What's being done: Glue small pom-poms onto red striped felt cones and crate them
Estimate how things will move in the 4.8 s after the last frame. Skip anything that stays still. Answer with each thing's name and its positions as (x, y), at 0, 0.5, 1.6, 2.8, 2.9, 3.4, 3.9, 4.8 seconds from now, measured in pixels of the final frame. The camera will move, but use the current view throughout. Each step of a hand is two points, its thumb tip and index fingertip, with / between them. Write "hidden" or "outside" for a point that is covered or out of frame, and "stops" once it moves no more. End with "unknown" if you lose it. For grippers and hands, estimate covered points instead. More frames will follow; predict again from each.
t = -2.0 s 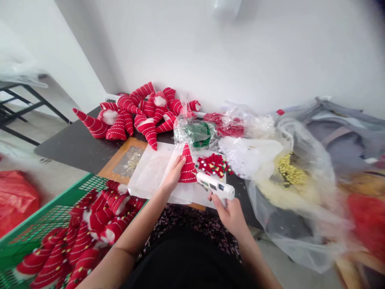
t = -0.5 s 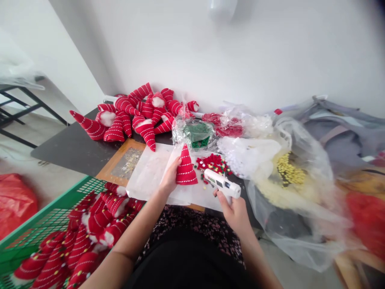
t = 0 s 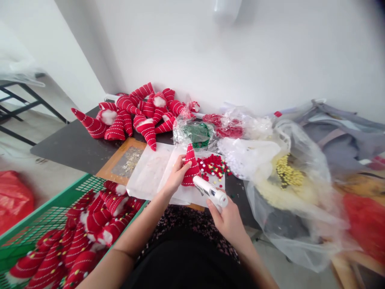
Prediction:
red striped felt cone: (191, 169) (190, 169) (191, 173) (193, 174) (193, 175) (195, 177) (186, 172) (192, 174)
white hot glue gun: (211, 192) (218, 190) (223, 182) (222, 182) (225, 179) (225, 175) (256, 200) (252, 204)
left hand: (192, 161)/(190, 158) (191, 161)/(189, 159) (190, 162)/(192, 161) (192, 164)/(193, 162) (192, 164)/(193, 162) (196, 168)/(197, 164) (185, 161)/(185, 160) (191, 163)/(192, 163)
right hand: (209, 199)/(206, 191) (215, 198)/(212, 191) (217, 190)/(212, 200) (217, 189)/(216, 184) (218, 187)/(215, 184) (216, 184)/(213, 189) (249, 206)/(254, 218) (227, 180)/(224, 181)

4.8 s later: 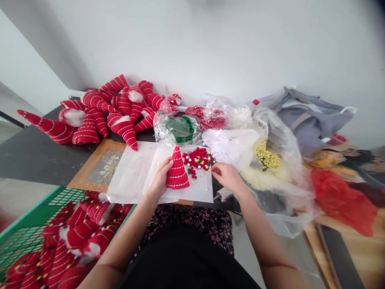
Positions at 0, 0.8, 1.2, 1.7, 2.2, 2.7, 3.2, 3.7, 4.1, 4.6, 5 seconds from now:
small green pom-pom: hidden hidden hidden hidden hidden hidden hidden hidden (189, 164) (180, 152) (178, 155)
right hand: (212, 172)/(209, 174) (195, 164)/(191, 166) (197, 176)/(195, 180) (187, 178)/(185, 182) (203, 163)/(198, 164) (193, 167)/(192, 166) (183, 167)/(182, 168) (194, 171)/(191, 173) (191, 165)/(191, 167) (182, 154)/(181, 154) (182, 155)/(178, 156)

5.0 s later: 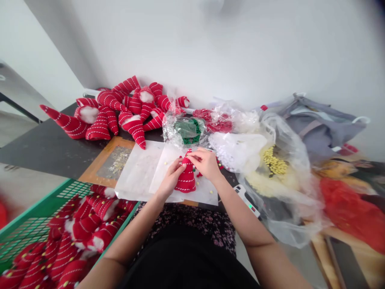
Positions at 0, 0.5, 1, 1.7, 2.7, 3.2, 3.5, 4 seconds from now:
small green pom-pom: (186, 155) (179, 151) (184, 152) (179, 150) (177, 150) (183, 151) stops
small white pom-pom: hidden hidden (188, 175) (184, 174) (178, 175) (189, 175) stops
small yellow pom-pom: hidden hidden hidden hidden (192, 170) (191, 173) (187, 175) (181, 178)
left hand: (187, 164)/(187, 162) (180, 160)/(178, 160) (184, 162)/(183, 161) (180, 160)/(178, 159) (178, 160)/(181, 159) (184, 161)/(182, 159) stops
right hand: (190, 155)/(186, 156) (212, 176)/(210, 178) (190, 176)/(188, 178) (211, 177)/(206, 176) (192, 172)/(191, 172) (192, 172)/(189, 173) (187, 179)/(178, 179) (200, 167)/(196, 168)

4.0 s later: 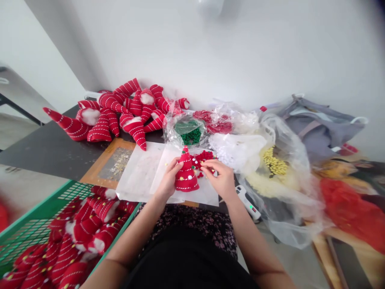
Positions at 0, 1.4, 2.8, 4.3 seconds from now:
red striped felt cone: (138, 133) (138, 133) (148, 141) (189, 169)
small green pom-pom: (183, 152) (190, 156) hidden hidden
left hand: (185, 163)/(184, 161) (189, 167)/(187, 163) (140, 136)/(137, 131) (191, 173)/(184, 165)
right hand: (200, 168)/(196, 169) (195, 165)/(190, 167) (246, 196)/(246, 192) (196, 173)/(195, 174)

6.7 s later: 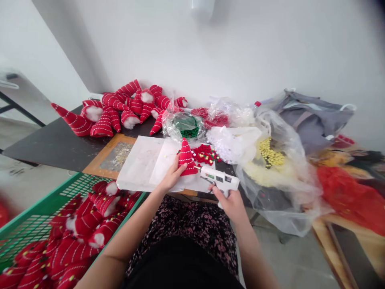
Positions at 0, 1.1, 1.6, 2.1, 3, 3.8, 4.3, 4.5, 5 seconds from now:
white hot glue gun: (220, 179) (215, 178) (213, 177) (217, 172) (207, 182) (213, 178) (210, 175) (216, 176) (216, 172)
right hand: (213, 187)/(210, 188) (210, 184)/(211, 179) (210, 183)/(211, 179) (212, 176)/(209, 187) (204, 186)/(204, 182) (209, 183)/(210, 180) (207, 181)/(209, 178) (210, 181)/(212, 178) (210, 178)/(209, 188)

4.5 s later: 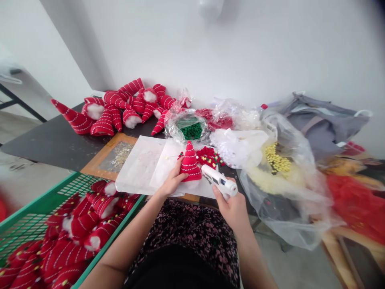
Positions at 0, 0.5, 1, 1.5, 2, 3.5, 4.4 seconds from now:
white hot glue gun: (220, 181) (220, 176) (219, 174) (216, 174) (217, 173) (221, 170) (239, 182)
right hand: (214, 187)/(216, 183) (213, 184)/(211, 194) (212, 181)/(211, 180) (210, 180)/(212, 176) (210, 179)/(211, 179) (215, 175)/(218, 172) (210, 167)/(205, 167)

